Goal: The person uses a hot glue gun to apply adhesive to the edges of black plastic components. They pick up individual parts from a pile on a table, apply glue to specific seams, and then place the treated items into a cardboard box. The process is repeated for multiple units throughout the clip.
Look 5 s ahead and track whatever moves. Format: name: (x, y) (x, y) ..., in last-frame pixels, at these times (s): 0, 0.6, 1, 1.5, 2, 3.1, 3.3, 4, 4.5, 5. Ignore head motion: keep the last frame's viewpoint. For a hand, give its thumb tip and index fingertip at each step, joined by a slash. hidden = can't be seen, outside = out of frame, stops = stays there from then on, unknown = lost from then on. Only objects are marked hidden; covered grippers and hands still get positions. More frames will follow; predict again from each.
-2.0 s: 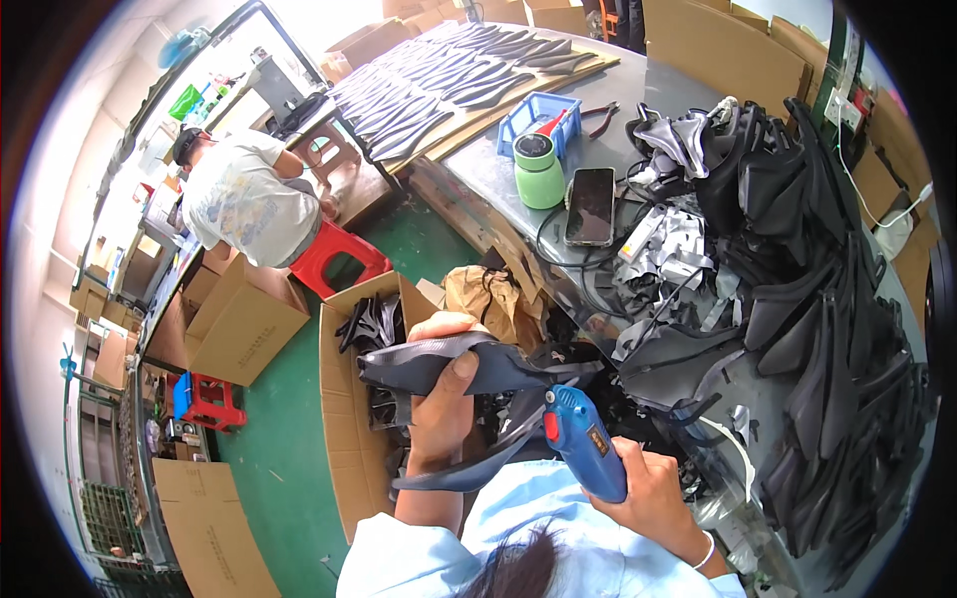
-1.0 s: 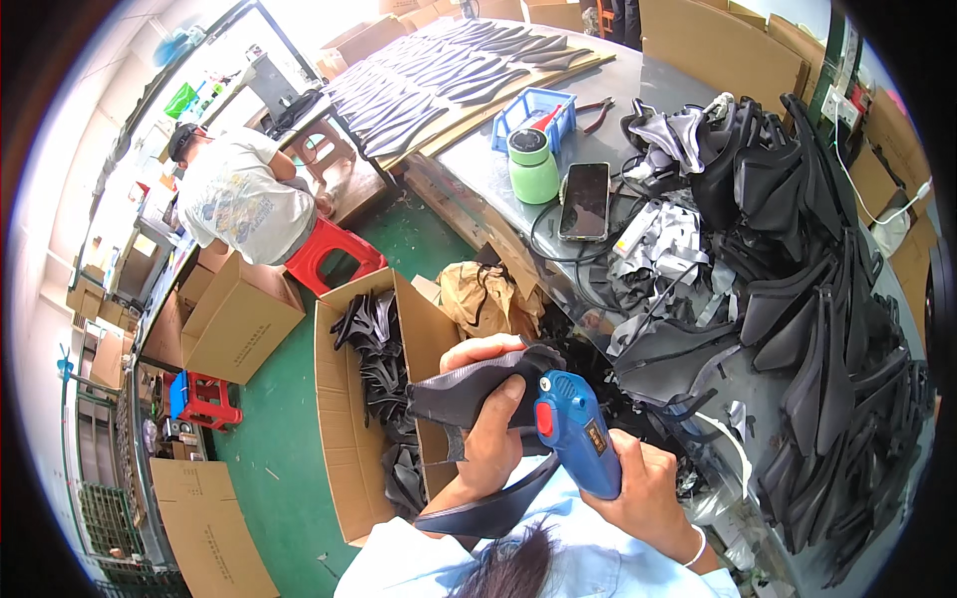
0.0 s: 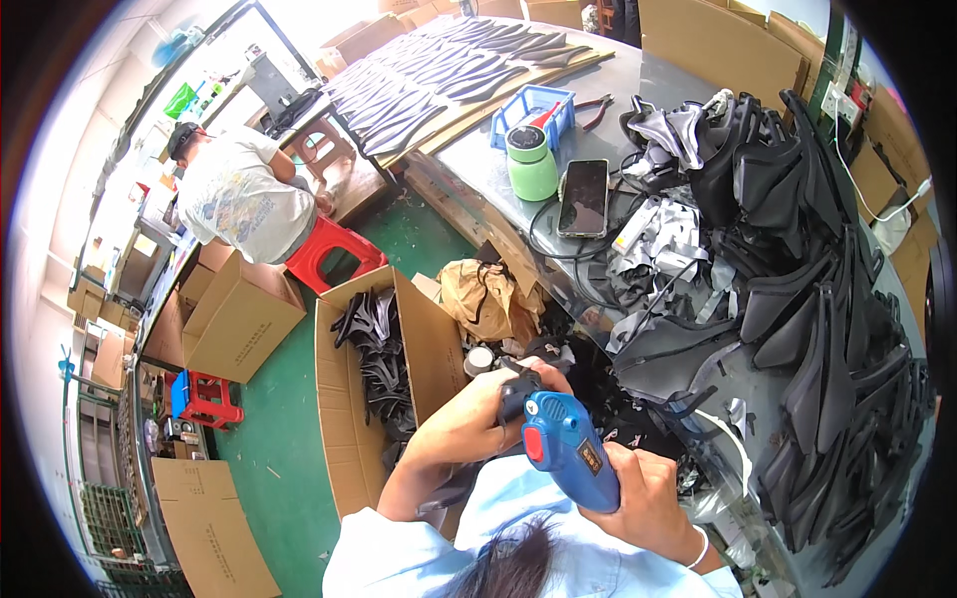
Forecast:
blue electric hand tool: (571, 450) (700, 337) (694, 342) (602, 416) (596, 427) (586, 433) (604, 432) (612, 443) (746, 382) (774, 355)
black forked plastic part: (516, 398) (565, 402) (557, 397) (457, 348) (454, 358) (405, 360) (349, 404) hidden hidden hidden
left hand: (536, 428)/(562, 399) (564, 468)/(600, 411) (550, 421)/(570, 394) (462, 387)/(483, 349) (472, 401)/(493, 359) (403, 378)/(400, 370) (343, 417)/(347, 414) (628, 380)/(632, 406) (618, 388)/(623, 382) (628, 398)/(629, 383)
right hand: (575, 495)/(602, 445) (640, 407)/(680, 360) (644, 402)/(684, 361) (586, 470)/(626, 418) (589, 479)/(623, 426) (591, 480)/(611, 432) (597, 480)/(621, 434) (605, 483)/(633, 445) (679, 426)/(742, 395) (739, 376)/(764, 367)

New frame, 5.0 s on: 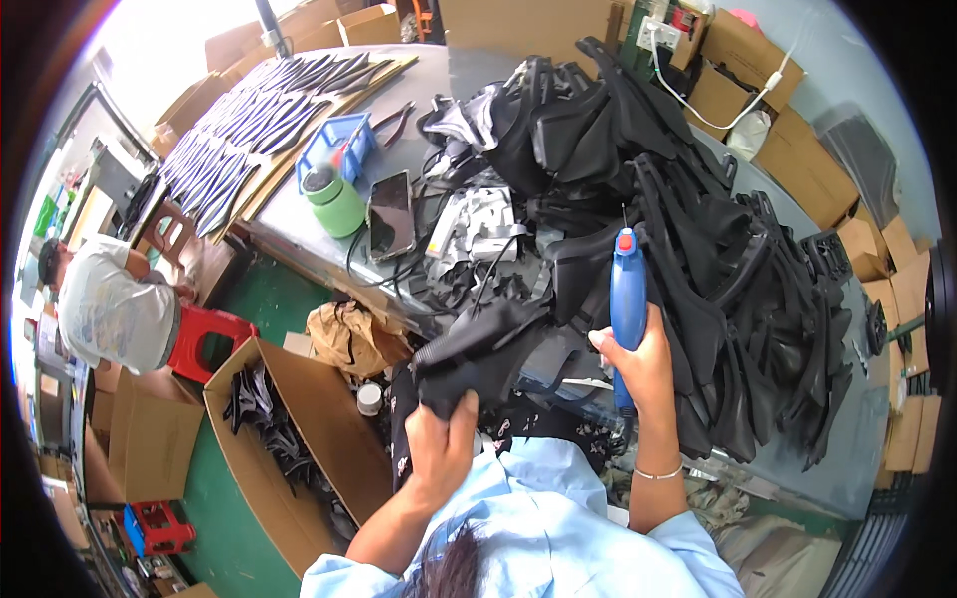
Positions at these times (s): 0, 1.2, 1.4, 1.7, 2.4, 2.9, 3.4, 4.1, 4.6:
blue electric hand tool: (627, 299) (719, 356) (717, 351) (636, 326) (500, 394) (579, 307) (460, 436) (455, 443) (566, 304)
black forked plastic part: hidden (606, 258) (627, 192) (502, 275) (418, 347) (467, 409) (374, 370) (407, 379) (511, 425)
black forked plastic part: (478, 353) (447, 323) stops
left hand: (472, 400)/(470, 385) (624, 288)/(645, 280) (588, 243)/(589, 222) (513, 297)/(518, 293) (354, 382)/(427, 348) (370, 388)/(435, 384) (339, 482)/(378, 368) (382, 491)/(407, 392) (448, 421)/(466, 394)
right hand: (592, 333)/(621, 314) (690, 370)/(705, 354) (682, 370)/(701, 355) (594, 386)/(627, 343) (497, 447)/(533, 386) (544, 385)/(567, 334) (465, 502)/(484, 430) (464, 504)/(480, 436) (548, 383)/(571, 313)

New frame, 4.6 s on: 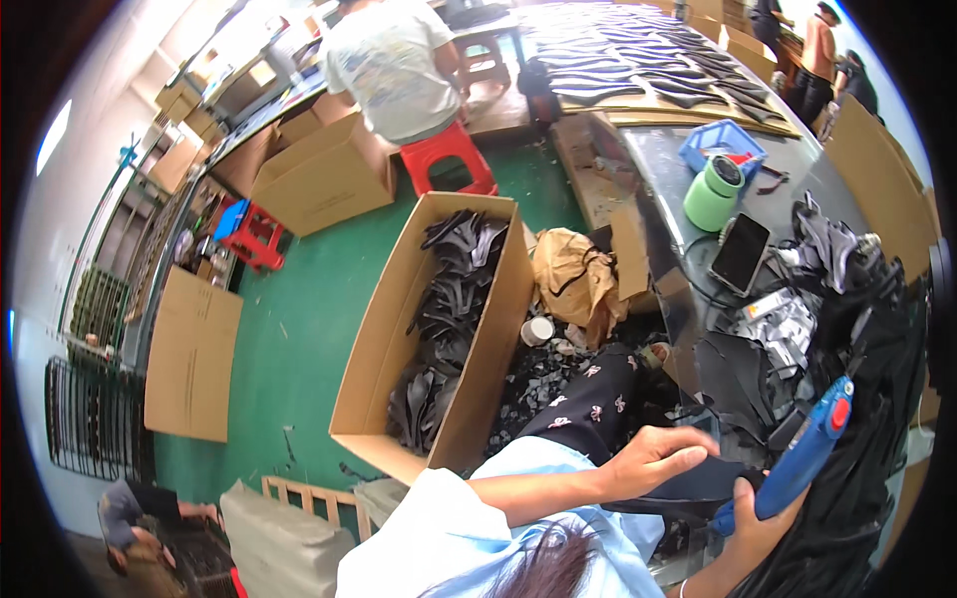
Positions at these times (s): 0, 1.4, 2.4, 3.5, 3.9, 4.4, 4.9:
blue electric hand tool: (803, 453) (677, 465) (674, 464) (653, 464) (662, 469) (697, 464) (676, 463)
black forked plastic part: (691, 486) (638, 401) (627, 358) (626, 298) (618, 359) (615, 377) (614, 390)
left hand: (695, 450)/(708, 441) (633, 412)/(675, 354) (684, 371)/(687, 332) (651, 392)/(682, 384) (668, 425)/(690, 405) (640, 457)/(654, 436) (664, 340)/(665, 319)
right hand: (745, 487)/(795, 460) (626, 513)/(695, 477) (643, 507)/(697, 474) (632, 514)/(680, 478) (619, 523)/(677, 479) (649, 511)/(712, 470) (635, 511)/(694, 474)

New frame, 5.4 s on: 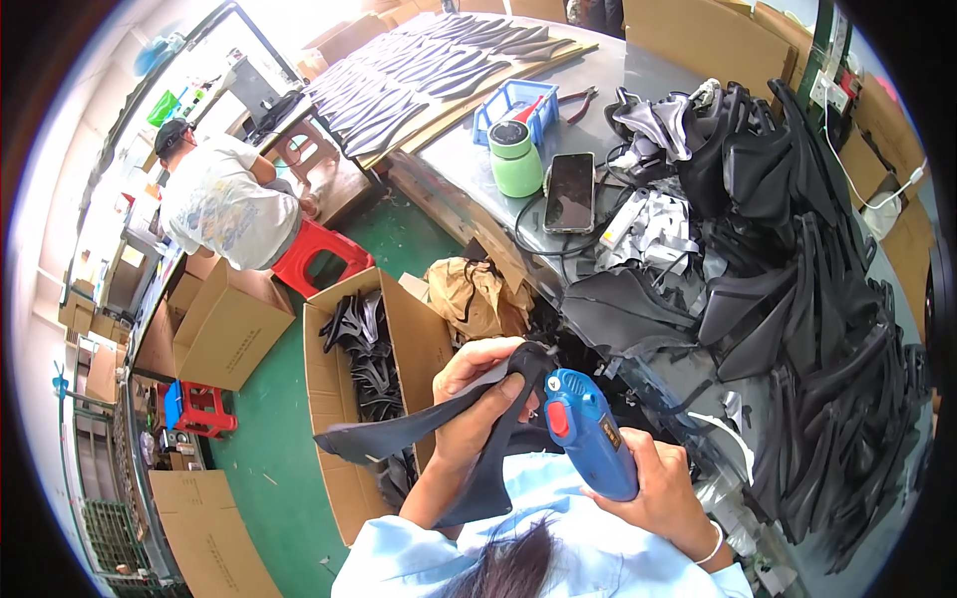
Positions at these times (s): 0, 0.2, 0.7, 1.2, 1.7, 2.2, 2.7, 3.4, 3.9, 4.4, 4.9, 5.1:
blue electric hand tool: (589, 434) (588, 438) (586, 452) (572, 457) (573, 440) (571, 439) (566, 429) (555, 444) (684, 336) (600, 413) (598, 422) (595, 432)
black forked plastic part: (456, 422) (427, 422) (396, 375) (409, 374) (433, 368) (453, 396) (463, 399) (505, 388) (541, 419) (461, 360) (453, 364) (431, 358)
left hand: (517, 379)/(516, 342) (525, 389)/(529, 358) (502, 409)/(519, 385) (519, 416)/(544, 389) (449, 354)/(438, 295) (467, 381)/(442, 341) (486, 388)/(471, 345) (519, 425)/(539, 379) (566, 456)/(596, 418) (478, 392)/(484, 348) (472, 400)/(490, 360) (439, 379)/(472, 344)
right hand: (585, 495)/(617, 434) (586, 498)/(616, 440) (601, 498)/(615, 450) (590, 502)/(599, 454) (585, 484)/(600, 440) (565, 495)/(594, 437) (574, 478)/(593, 428) (570, 493)/(587, 441) (625, 413)/(660, 360) (581, 468)/(624, 415) (589, 480)/(622, 426) (594, 484)/(621, 432)

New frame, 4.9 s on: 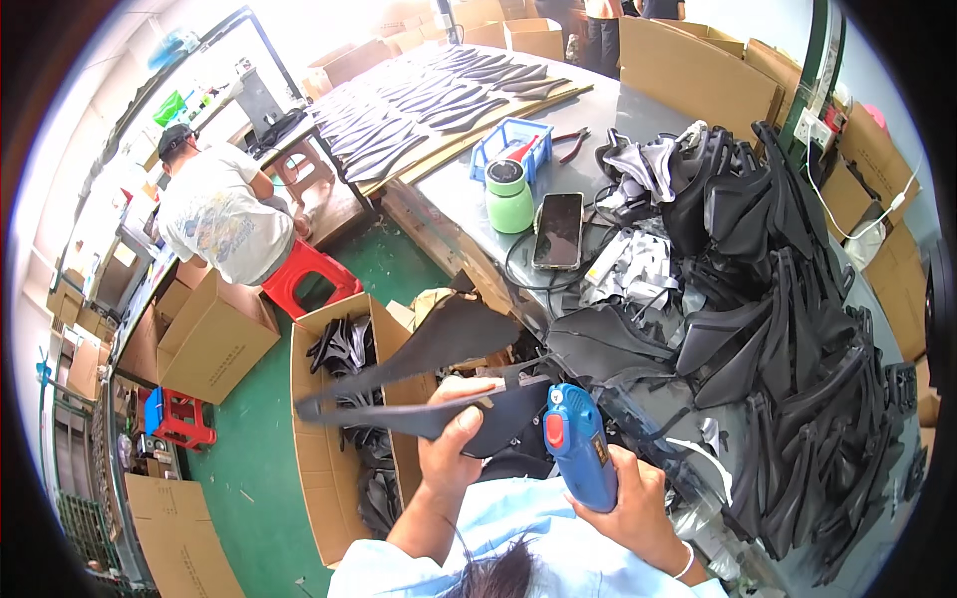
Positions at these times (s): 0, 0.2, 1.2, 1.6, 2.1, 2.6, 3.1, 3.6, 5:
blue electric hand tool: (580, 446) (575, 456) (567, 458) (576, 453) (699, 450) (774, 474) (832, 465) (825, 440) (615, 506)
black forked plastic part: (446, 386) (426, 379) (329, 443) hidden hidden hidden hidden hidden hidden
black forked plastic part: (606, 347) (606, 347) (606, 347) (606, 347) (606, 347) (606, 347) (606, 347) hidden (609, 418)
black forked plastic part: (725, 351) (725, 351) (725, 351) (725, 351) (725, 351) (725, 351) (739, 349) (747, 388) (721, 336)
left hand: (463, 420)/(480, 384) (433, 399)/(463, 369) (327, 445)/(331, 443) (391, 469)/(396, 468) (701, 385)/(699, 387) (791, 294)/(787, 283) (751, 443)/(768, 440) (742, 372)/(757, 362) (659, 382)/(653, 374)
right hand: (571, 500)/(603, 448) (576, 505)/(602, 454) (578, 502)/(601, 455) (579, 501)/(604, 458) (641, 488)/(685, 457) (716, 484)/(738, 481) (787, 467)/(801, 461) (784, 444)/(797, 441) (691, 385)/(697, 364)

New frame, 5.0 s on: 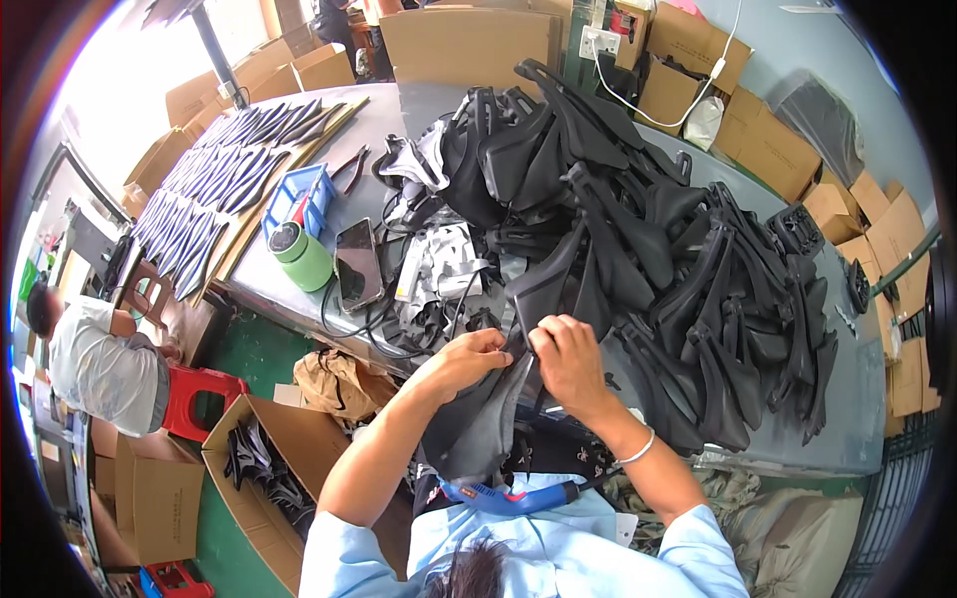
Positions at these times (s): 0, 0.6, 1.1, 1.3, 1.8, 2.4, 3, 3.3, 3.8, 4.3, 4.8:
black forked plastic part: (478, 419) (515, 433) (543, 434) (513, 433) (543, 292) stops
black forked plastic part: (556, 287) (563, 275) (584, 284) (616, 261) (663, 256) (635, 274) (718, 226) (767, 219) (806, 329) (806, 329) hidden
black forked plastic part: (655, 396) (655, 396) (655, 396) (655, 396) (655, 396) (655, 396) (655, 396) (655, 396) (655, 396) (669, 396) (689, 284)
black forked plastic part: (722, 389) (722, 389) (722, 389) (722, 389) (722, 389) (722, 389) (722, 389) (722, 389) (722, 389) (742, 381) (814, 359)
left hand: (510, 362)/(503, 357) (556, 379)/(545, 371) (574, 372)/(551, 365) (547, 375)/(532, 366) (509, 281)/(488, 276) (628, 247)/(592, 239) (572, 268)/(563, 256) (562, 245)/(542, 239) (475, 295)/(451, 275) (631, 383)/(649, 368) (634, 304)/(618, 298)
right hand: (543, 351)/(536, 330) (560, 365)/(568, 327) (593, 349)/(600, 330) (652, 297)/(660, 285) (715, 293)/(705, 287) (677, 326)/(683, 308) (774, 266)/(769, 261) (789, 294)/(778, 294) (671, 344)/(691, 327) (696, 384)/(715, 368) (830, 371)/(829, 379)

